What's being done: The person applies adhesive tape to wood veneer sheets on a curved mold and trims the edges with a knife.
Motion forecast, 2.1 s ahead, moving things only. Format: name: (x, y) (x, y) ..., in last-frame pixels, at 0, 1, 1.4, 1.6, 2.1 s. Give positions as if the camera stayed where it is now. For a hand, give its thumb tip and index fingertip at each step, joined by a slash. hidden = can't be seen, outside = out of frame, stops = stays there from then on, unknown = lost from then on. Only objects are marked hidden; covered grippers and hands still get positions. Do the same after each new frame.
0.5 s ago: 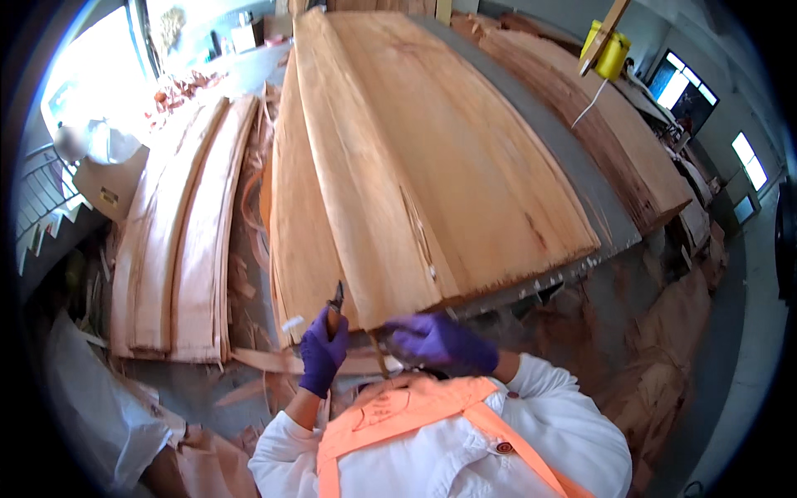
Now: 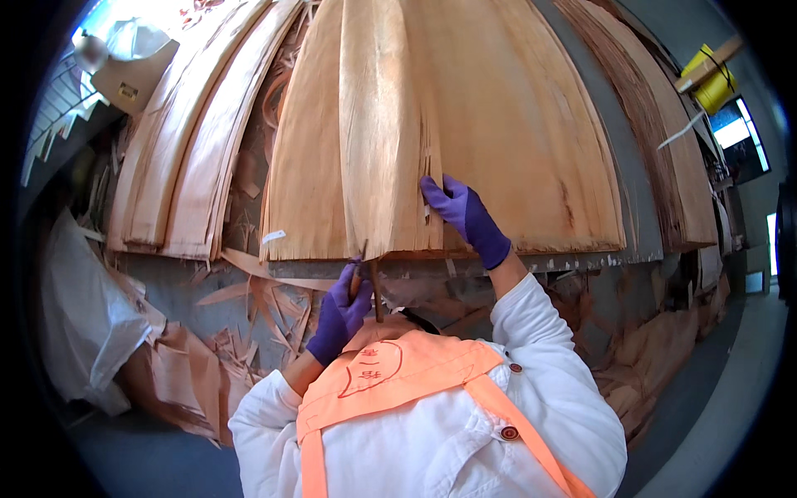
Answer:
small trimming knife: (357, 270) (236, 242) (287, 227) (300, 211) (279, 224)
bunch of wide veneer sheets with white tape: (405, 131) (374, 132) (412, 140) (430, 137) (419, 139)
long orange veneer offcut: (276, 111) (276, 111) (275, 159) (287, 160) (276, 163)
left hand: (368, 285)/(365, 269) (243, 248)/(253, 240) (293, 220)/(300, 225) (306, 210)/(309, 221) (286, 229)/(288, 228)
right hand: (427, 181)/(425, 195) (466, 238)/(481, 210) (542, 232)/(536, 229) (553, 235)/(541, 235) (530, 231)/(521, 231)

